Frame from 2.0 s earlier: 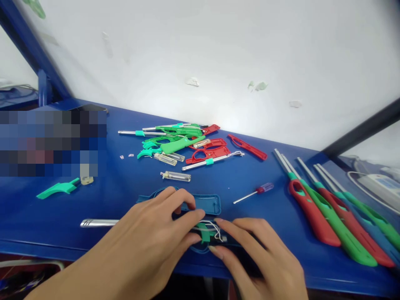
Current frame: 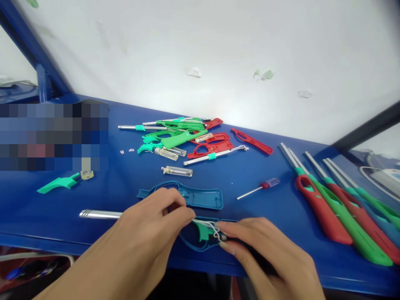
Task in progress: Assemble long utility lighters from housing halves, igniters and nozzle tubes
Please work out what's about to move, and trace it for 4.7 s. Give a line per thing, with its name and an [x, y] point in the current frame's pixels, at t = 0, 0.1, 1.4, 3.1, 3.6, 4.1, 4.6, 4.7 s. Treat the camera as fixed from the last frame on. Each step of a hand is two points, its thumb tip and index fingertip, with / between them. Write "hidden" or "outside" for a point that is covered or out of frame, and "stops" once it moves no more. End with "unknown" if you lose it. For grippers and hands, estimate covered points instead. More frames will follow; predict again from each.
metal nozzle tube with green collar and wires: [132, 217] [132, 218] [132, 217] [133, 217] [132, 219] [133, 223] [130, 229] [129, 228]
left hand: [166, 215]/[188, 229] [175, 211]/[195, 221] [182, 220]/[192, 224] [185, 213]/[188, 228] [191, 215]/[190, 230] [192, 218]/[192, 233] [198, 220]/[192, 236] [197, 222]/[193, 236]
right hand: [228, 238]/[218, 231] [230, 241]/[213, 231] [225, 239]/[219, 228] [223, 235]/[221, 221] [222, 234]/[221, 217] [224, 236]/[221, 219] [223, 236]/[221, 224] [223, 237]/[222, 223]

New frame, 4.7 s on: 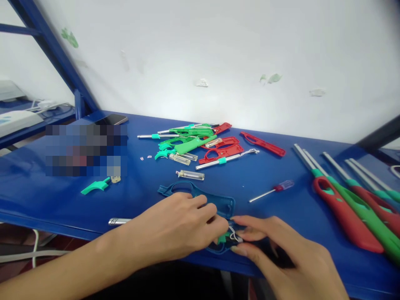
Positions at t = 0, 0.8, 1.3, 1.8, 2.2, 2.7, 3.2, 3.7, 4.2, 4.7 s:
metal nozzle tube with green collar and wires: [153, 225] [155, 221] [159, 217] [159, 215] [155, 218] [162, 210] [161, 208] [166, 212] stops
left hand: [212, 222]/[209, 235] [216, 231]/[209, 231] [194, 223]/[201, 222] [191, 220]/[196, 229] [198, 219]/[204, 222] [196, 217]/[203, 216] [171, 212]/[194, 217] [160, 216]/[203, 218] [159, 217]/[202, 220] [165, 215]/[202, 224]
right hand: [238, 237]/[236, 223] [240, 237]/[239, 234] [241, 240]/[238, 236] [245, 243]/[242, 247] [241, 242]/[238, 241] [239, 242]/[237, 239] stops

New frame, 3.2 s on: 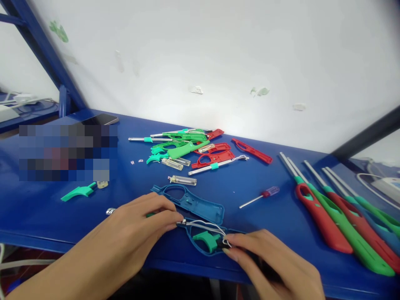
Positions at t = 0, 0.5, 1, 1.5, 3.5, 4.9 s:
blue housing half with green trigger: [217, 240] [217, 241] [217, 242] [217, 242] [219, 240] [218, 249]
left hand: [161, 220]/[185, 224] [149, 224]/[194, 225] [148, 225]/[193, 228] [155, 224]/[193, 231] [178, 224]/[205, 231] [204, 240]/[211, 235]
right hand: [231, 249]/[228, 245] [230, 249]/[228, 246] [231, 248]/[228, 244] [230, 247]/[227, 244] [230, 244]/[231, 249] [231, 241]/[234, 275]

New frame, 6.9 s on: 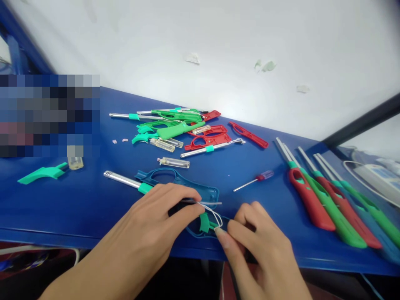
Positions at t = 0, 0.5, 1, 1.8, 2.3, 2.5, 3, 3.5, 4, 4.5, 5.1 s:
blue housing half with green trigger: [212, 225] [212, 226] [212, 224] [210, 224] [211, 225] [210, 224] [210, 226] [210, 227] [210, 230] [213, 236] [217, 237]
metal nozzle tube with green collar and wires: [146, 188] [146, 189] [147, 188] [146, 188] [146, 188] [146, 186] [145, 189] [146, 189] [140, 192] [138, 197] [139, 198]
left hand: [175, 216]/[207, 212] [169, 212]/[207, 213] [170, 207]/[208, 209] [169, 209]/[202, 207] [167, 211]/[202, 212] [165, 210]/[201, 212] [165, 209]/[200, 213] [175, 213]/[207, 221] [195, 211]/[203, 226] [196, 237]/[208, 229] [195, 237]/[208, 227]
right hand: [220, 227]/[233, 259] [224, 229]/[226, 251] [225, 226]/[230, 254] [224, 227]/[226, 251] [223, 226]/[224, 249] [221, 228]/[225, 253] [222, 229]/[225, 252] [229, 229]/[227, 252] [229, 227]/[227, 251] [233, 234]/[228, 255] [235, 242]/[243, 266]

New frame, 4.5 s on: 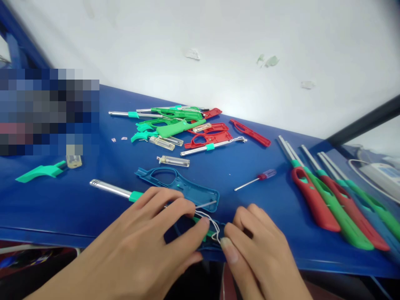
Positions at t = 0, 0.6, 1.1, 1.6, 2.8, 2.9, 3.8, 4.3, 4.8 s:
left hand: [195, 238]/[208, 230] [194, 238]/[208, 228] [196, 239]/[207, 227] [161, 214]/[188, 204] [180, 211]/[194, 212] [179, 210]/[196, 211] [184, 213]/[197, 213] [182, 211]/[189, 210] [182, 209]/[189, 214]
right hand: [233, 235]/[228, 256] [236, 243]/[244, 268] [231, 232]/[234, 260] [230, 238]/[236, 243] [217, 236]/[220, 207] [217, 236]/[219, 199] [214, 237]/[214, 218] [218, 236]/[206, 214] [219, 236]/[203, 218]

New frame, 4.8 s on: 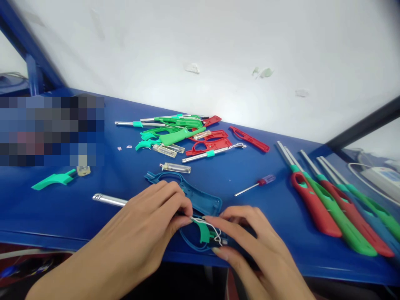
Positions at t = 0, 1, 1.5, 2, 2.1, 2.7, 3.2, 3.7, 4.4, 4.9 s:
metal nozzle tube with green collar and wires: [143, 208] [138, 209] [138, 209] [141, 208] [141, 209] [136, 213] [136, 213] [136, 213] [136, 213] [139, 209]
clear fuel canister: [176, 168] [176, 168] [176, 168] [176, 168] [176, 168] [176, 168] [173, 169] [161, 169] [160, 172] hidden
left hand: [184, 214]/[191, 218] [172, 221]/[192, 227] [180, 220]/[194, 222] [182, 219]/[193, 223] [181, 218]/[192, 224] [115, 152]/[129, 154] [127, 163]/[139, 162] [145, 165]/[156, 164] [144, 172]/[159, 171] [201, 207]/[210, 220]
right hand: [221, 240]/[205, 223] [219, 241]/[208, 224] [220, 239]/[210, 229] [224, 234]/[208, 225] [224, 232]/[208, 223] [207, 179]/[194, 173] [183, 169]/[179, 167] [173, 167]/[166, 171] [166, 179]/[157, 183] unknown

